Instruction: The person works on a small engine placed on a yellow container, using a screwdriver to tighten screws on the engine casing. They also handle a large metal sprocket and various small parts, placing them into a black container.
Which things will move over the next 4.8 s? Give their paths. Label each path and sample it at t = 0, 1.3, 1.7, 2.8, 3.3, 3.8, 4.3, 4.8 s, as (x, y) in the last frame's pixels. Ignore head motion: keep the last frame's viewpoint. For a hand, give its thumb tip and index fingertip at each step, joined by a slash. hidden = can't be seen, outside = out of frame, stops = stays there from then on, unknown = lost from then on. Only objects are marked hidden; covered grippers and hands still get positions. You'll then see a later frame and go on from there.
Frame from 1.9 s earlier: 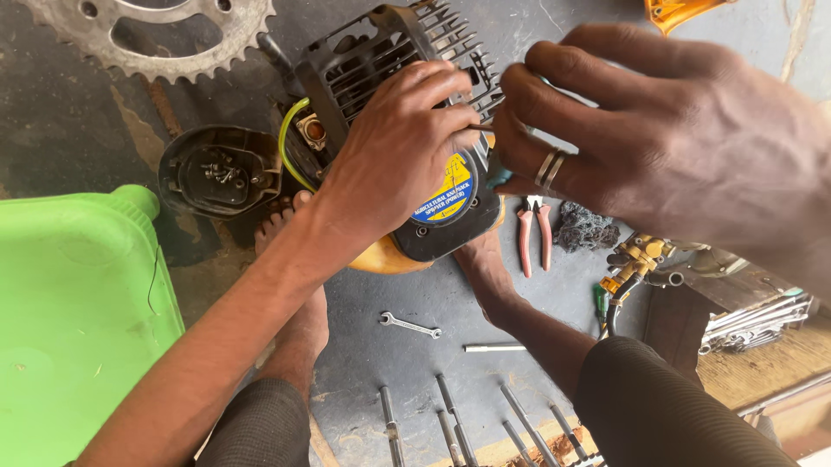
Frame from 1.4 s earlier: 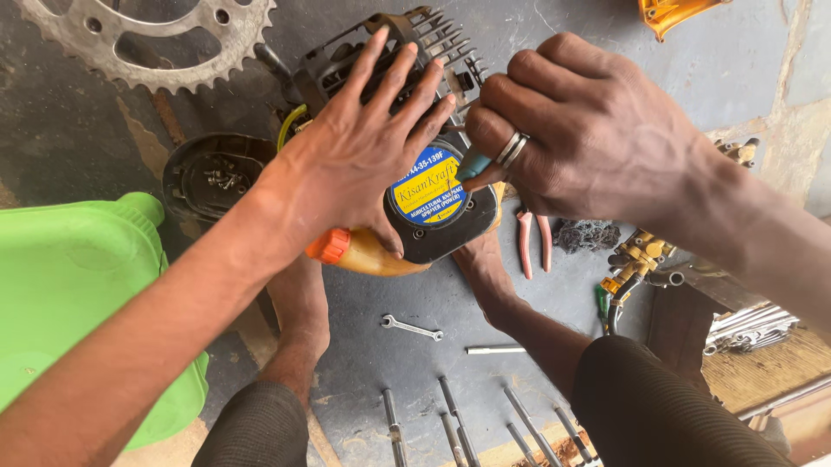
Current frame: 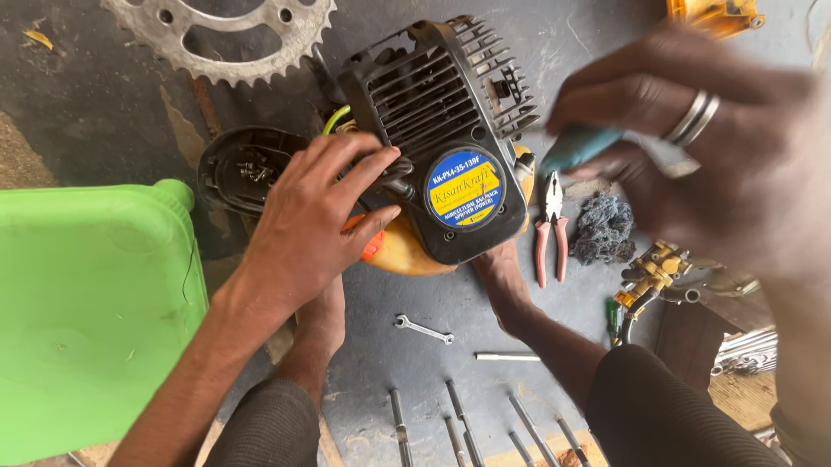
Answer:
teal T-handle screwdriver: (571, 148) (508, 156) (473, 143) (502, 194) (521, 184) (580, 128) (609, 135) (527, 153)
left hand: (394, 216)/(393, 151) (454, 188)/(474, 165) (450, 180)/(475, 169) (442, 178)/(470, 164) (454, 174)/(478, 164) (472, 160)/(492, 151) (483, 154)/(510, 139) (476, 148)/(506, 138)
right hand: (566, 152)/(547, 119) (540, 218)/(482, 140) (502, 237)/(434, 134) (526, 228)/(554, 194) (546, 209)/(568, 186) (459, 229)/(482, 200) (480, 230)/(507, 200) (570, 201)/(547, 132)

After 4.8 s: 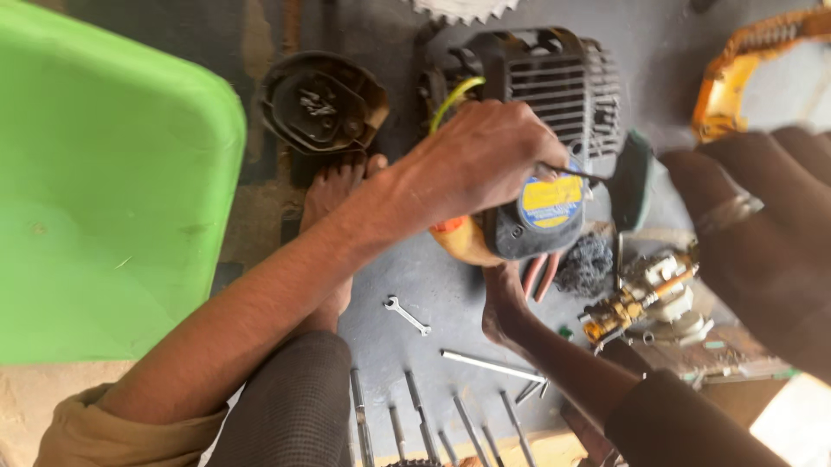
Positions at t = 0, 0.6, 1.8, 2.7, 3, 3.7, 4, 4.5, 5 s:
teal T-handle screwdriver: (626, 182) (614, 193) (605, 184) (613, 189) (612, 192) (614, 188) (616, 190) (616, 173) (629, 171)
left hand: (532, 162)/(563, 163) (526, 169)/(562, 170) (489, 151)/(467, 164) (474, 139)/(490, 147) (475, 151)/(478, 145) (474, 164)/(467, 157) (478, 169)/(456, 150) (489, 163)/(470, 146) (491, 172)/(478, 149)
right hand: (649, 234)/(656, 170) (656, 242)/(626, 189) (615, 207)/(640, 210) (614, 213)/(627, 186) (616, 218)/(623, 179) (608, 218)/(600, 155) (607, 232)/(611, 157) (605, 191)/(612, 143) (618, 198)/(629, 143)

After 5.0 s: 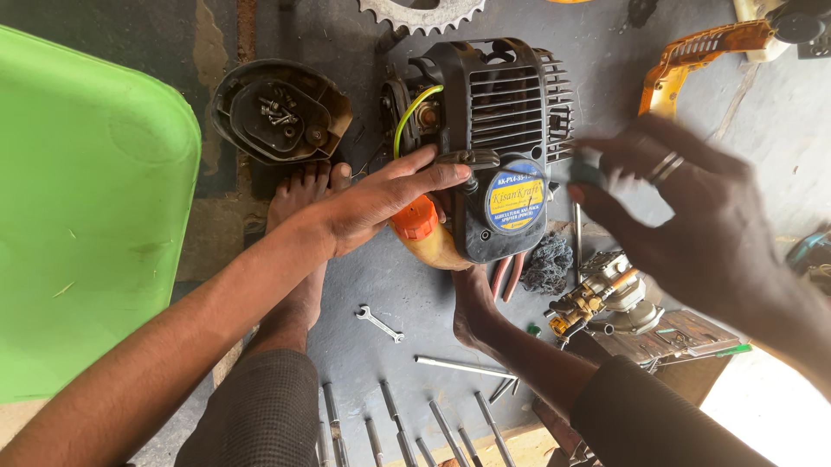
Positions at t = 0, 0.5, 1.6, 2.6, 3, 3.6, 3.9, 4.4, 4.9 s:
teal T-handle screwdriver: (579, 174) (574, 169) (573, 194) (555, 198) (562, 205) (568, 180) (568, 179) (551, 196) (545, 197)
left hand: (452, 179)/(439, 157) (452, 195)/(449, 157) (453, 210)/(457, 158) (452, 215)/(451, 155) (450, 212)/(449, 154) (450, 196)/(450, 155) (450, 196)/(453, 155) (450, 209)/(449, 153) (450, 237)/(430, 154)
right hand: (570, 199)/(577, 149) (558, 187)/(558, 134) (564, 215)/(555, 148) (557, 231)/(549, 163) (555, 214)/(549, 158) (577, 189)/(559, 129) (574, 189)/(553, 133) (571, 235)/(546, 166) (533, 249)/(541, 174)

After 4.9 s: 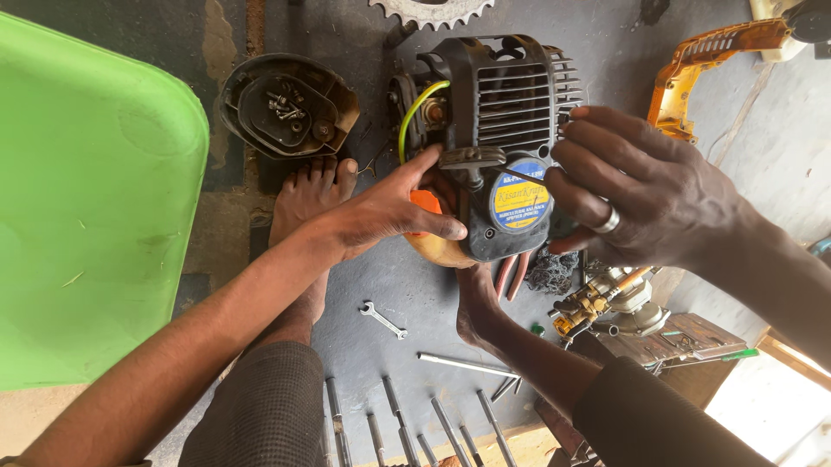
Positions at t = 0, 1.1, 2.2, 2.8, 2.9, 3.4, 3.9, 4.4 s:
teal T-handle screwdriver: (552, 195) (544, 202) (563, 201) (642, 186) (602, 197) (591, 182) (580, 168) (580, 168)
yellow-green fuel hose: (417, 101) (417, 101) (416, 98) (423, 114) (437, 128) (442, 103) (438, 93) (429, 82)
left hand: (455, 235)/(436, 151) (443, 227)/(456, 161) (406, 163)/(386, 142) (413, 164)/(405, 150) (417, 162)/(412, 147) (433, 127)/(441, 81) (431, 119)/(435, 81) (419, 95)/(422, 72)
right hand: (539, 247)/(549, 172) (557, 209)/(549, 198) (542, 215)/(540, 176) (637, 191)/(637, 188) (601, 196)/(605, 190) (586, 176)/(610, 152) (456, 152)/(471, 118) (466, 110)/(463, 93)

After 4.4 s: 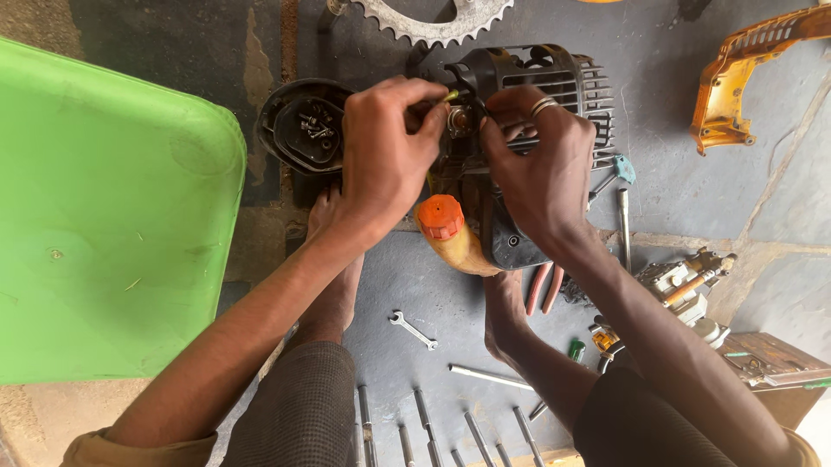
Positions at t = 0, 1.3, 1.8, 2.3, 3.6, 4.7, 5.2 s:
yellow-green fuel hose: (451, 96) hidden hidden hidden hidden hidden (461, 65)
left hand: (444, 108)/(447, 86) (470, 104)/(474, 86) (461, 93)/(468, 83) (456, 104)/(459, 106) (464, 89)/(467, 95) (466, 100)/(473, 91) (470, 121)/(475, 97)
right hand: (492, 120)/(489, 104) (483, 102)/(486, 63) (481, 107)/(497, 69) (479, 103)/(483, 51) (483, 96)/(486, 33) (488, 95)/(515, 28) (482, 92)/(509, 40)

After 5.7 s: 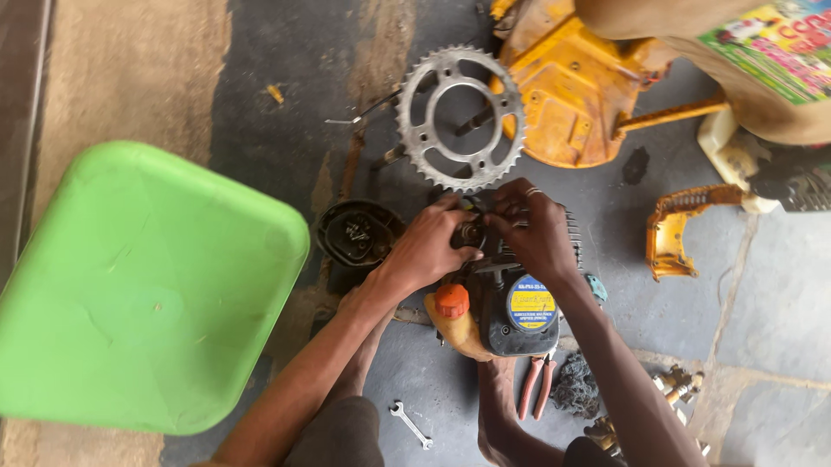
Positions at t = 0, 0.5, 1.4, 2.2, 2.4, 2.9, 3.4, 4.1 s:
yellow-green fuel hose: (466, 204) (461, 214) (462, 220) (464, 219) (465, 218) (468, 217) (467, 215) (455, 214)
left hand: (480, 258)/(477, 220) (476, 249)/(469, 224) (474, 247)/(462, 246) (477, 243)/(469, 239) (478, 244)/(469, 239) (479, 241)/(470, 239) (481, 241)/(474, 241) (461, 233)/(462, 219)
right hand: (493, 219)/(505, 199) (536, 386)/(500, 348) (482, 239)/(475, 226) (485, 235)/(475, 227) (485, 239)/(473, 226) (490, 238)/(479, 224) (489, 235)/(478, 214) (484, 233)/(483, 213)

